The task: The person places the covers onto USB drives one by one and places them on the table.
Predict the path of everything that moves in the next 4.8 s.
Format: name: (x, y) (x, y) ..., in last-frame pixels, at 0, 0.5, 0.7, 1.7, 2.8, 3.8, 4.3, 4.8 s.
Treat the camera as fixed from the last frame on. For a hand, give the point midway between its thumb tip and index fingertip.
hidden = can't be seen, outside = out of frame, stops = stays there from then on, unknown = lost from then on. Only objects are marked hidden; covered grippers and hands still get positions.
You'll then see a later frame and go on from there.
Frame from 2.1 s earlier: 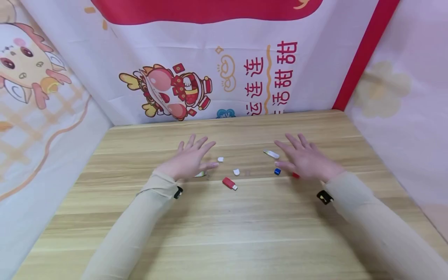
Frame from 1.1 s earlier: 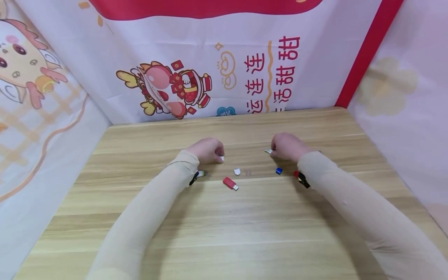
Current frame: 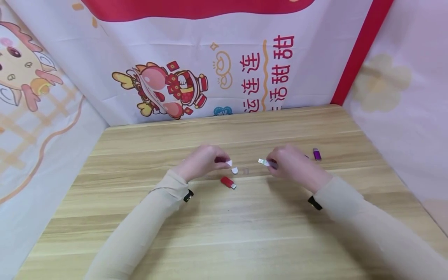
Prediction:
white USB cap: (229, 163) (234, 178) (235, 182) (237, 189) (240, 192) stops
white USB drive: (267, 163) (259, 180) (257, 184) (252, 192) (251, 192) (249, 193) stops
left hand: (227, 166) (232, 181) (234, 184) (236, 192) (238, 195) stops
right hand: (266, 166) (256, 183) (254, 187) (249, 195) stops

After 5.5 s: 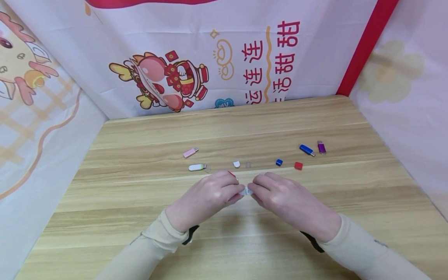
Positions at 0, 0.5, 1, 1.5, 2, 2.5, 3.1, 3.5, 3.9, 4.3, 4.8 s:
white USB cap: (243, 192) (243, 193) (242, 194) (242, 195) (242, 196) (240, 195) (238, 187) (237, 176) (237, 162) (237, 146) (237, 134)
white USB drive: (249, 191) (249, 192) (249, 194) (250, 194) (250, 196) (249, 194) (247, 186) (246, 175) (245, 161) (244, 145) (241, 134)
left hand: (239, 191) (240, 193) (239, 195) (240, 196) (240, 197) (238, 196) (237, 189) (236, 178) (235, 164) (236, 147) (233, 136)
right hand: (248, 193) (248, 194) (246, 197) (247, 197) (247, 198) (247, 197) (247, 188) (244, 180) (244, 164) (243, 148) (241, 134)

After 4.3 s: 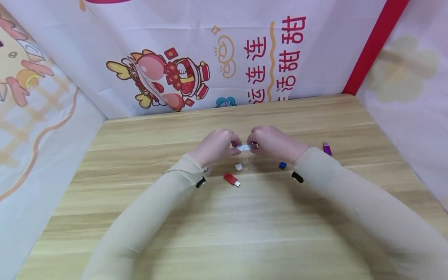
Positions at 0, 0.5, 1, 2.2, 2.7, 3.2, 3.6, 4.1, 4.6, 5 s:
white USB cap: (239, 148) (239, 135) (236, 133) stops
white USB drive: (246, 148) (244, 135) stops
left hand: (238, 149) (235, 137) (233, 135) (201, 155) (190, 174) (193, 173) (194, 172) (196, 173) (194, 173) (189, 176)
right hand: (246, 150) (243, 135) (241, 134) (242, 154) (238, 170) (233, 171) (231, 171) (229, 170) (229, 172) (230, 174)

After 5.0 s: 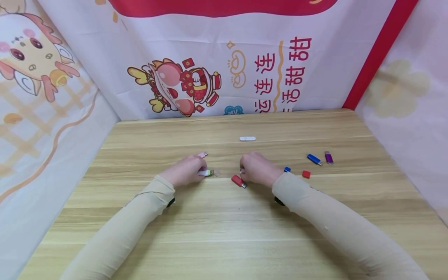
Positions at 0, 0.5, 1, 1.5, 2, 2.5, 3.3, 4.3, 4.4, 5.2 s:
white USB drive: (205, 173) (207, 170) (215, 176) (222, 187) (230, 196) (237, 200) (250, 203) (257, 204) (257, 204) (262, 204)
white USB cap: (242, 171) (244, 171) (248, 173) (255, 183) (261, 189) (270, 193) (280, 200) (277, 205) stops
left hand: (201, 175) (206, 173) (213, 179) (222, 190) (229, 198) (237, 202) (249, 204) (255, 204) (256, 204) (259, 204)
right hand: (239, 174) (240, 173) (241, 175) (248, 187) (255, 192) (264, 195) (275, 201) (271, 204) (271, 205) (268, 206)

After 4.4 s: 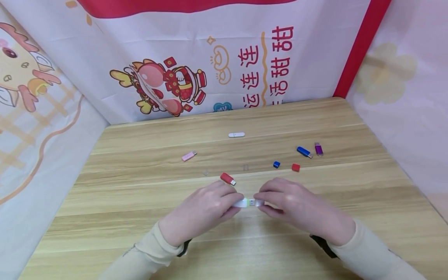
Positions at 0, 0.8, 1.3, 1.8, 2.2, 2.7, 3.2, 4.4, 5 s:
white USB cap: (260, 203) (256, 204) (254, 199) (254, 197) (253, 199) (252, 199) (251, 200) (255, 202) (255, 202)

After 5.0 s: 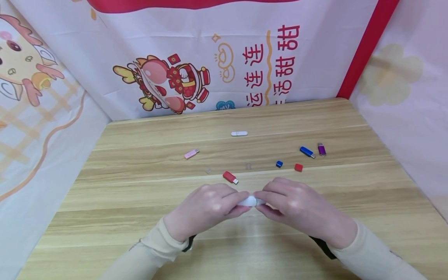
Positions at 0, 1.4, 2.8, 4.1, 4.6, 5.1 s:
white USB drive: (249, 201) (241, 157) (239, 140) stops
white USB cap: (260, 201) (250, 157) (245, 140) stops
left hand: (245, 203) (239, 159) (234, 141) (204, 170) (203, 186) (211, 190)
right hand: (252, 204) (244, 160) (242, 141) (244, 167) (260, 179) (289, 174)

